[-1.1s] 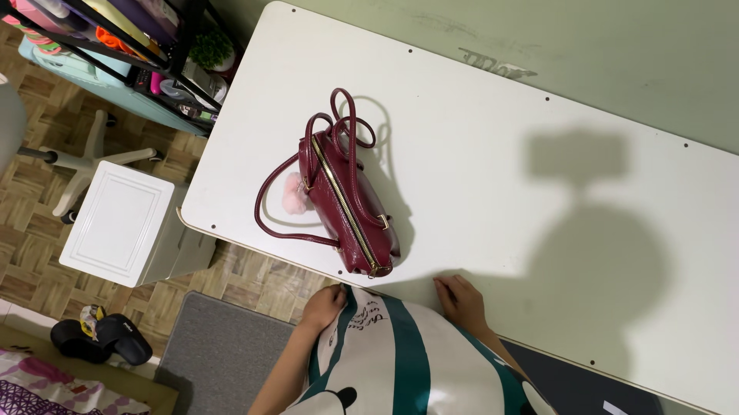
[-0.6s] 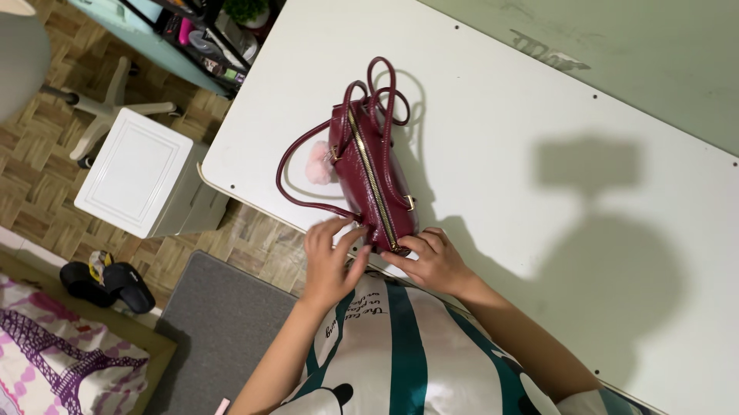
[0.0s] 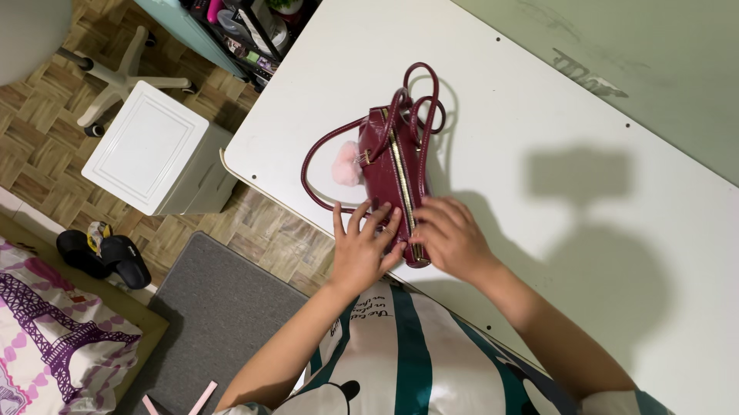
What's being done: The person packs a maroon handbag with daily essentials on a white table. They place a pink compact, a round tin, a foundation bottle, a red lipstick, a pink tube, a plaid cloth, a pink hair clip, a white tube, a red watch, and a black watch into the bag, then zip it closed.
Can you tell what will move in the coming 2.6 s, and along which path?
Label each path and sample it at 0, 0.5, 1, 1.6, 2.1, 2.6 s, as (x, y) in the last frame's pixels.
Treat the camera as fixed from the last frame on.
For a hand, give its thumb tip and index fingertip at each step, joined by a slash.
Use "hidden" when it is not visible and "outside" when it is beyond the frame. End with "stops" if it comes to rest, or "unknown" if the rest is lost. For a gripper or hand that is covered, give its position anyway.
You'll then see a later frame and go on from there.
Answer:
left hand: (403, 244)/(399, 210) (399, 255)/(396, 224) (376, 196)/(359, 167) (383, 183)/(376, 123) (376, 195)/(387, 197) (342, 209)/(356, 204)
right hand: (419, 235)/(423, 233) (386, 105)/(385, 98) (400, 136)/(405, 110) (424, 201)/(427, 156) (438, 196)/(427, 159) (462, 188)/(447, 164)

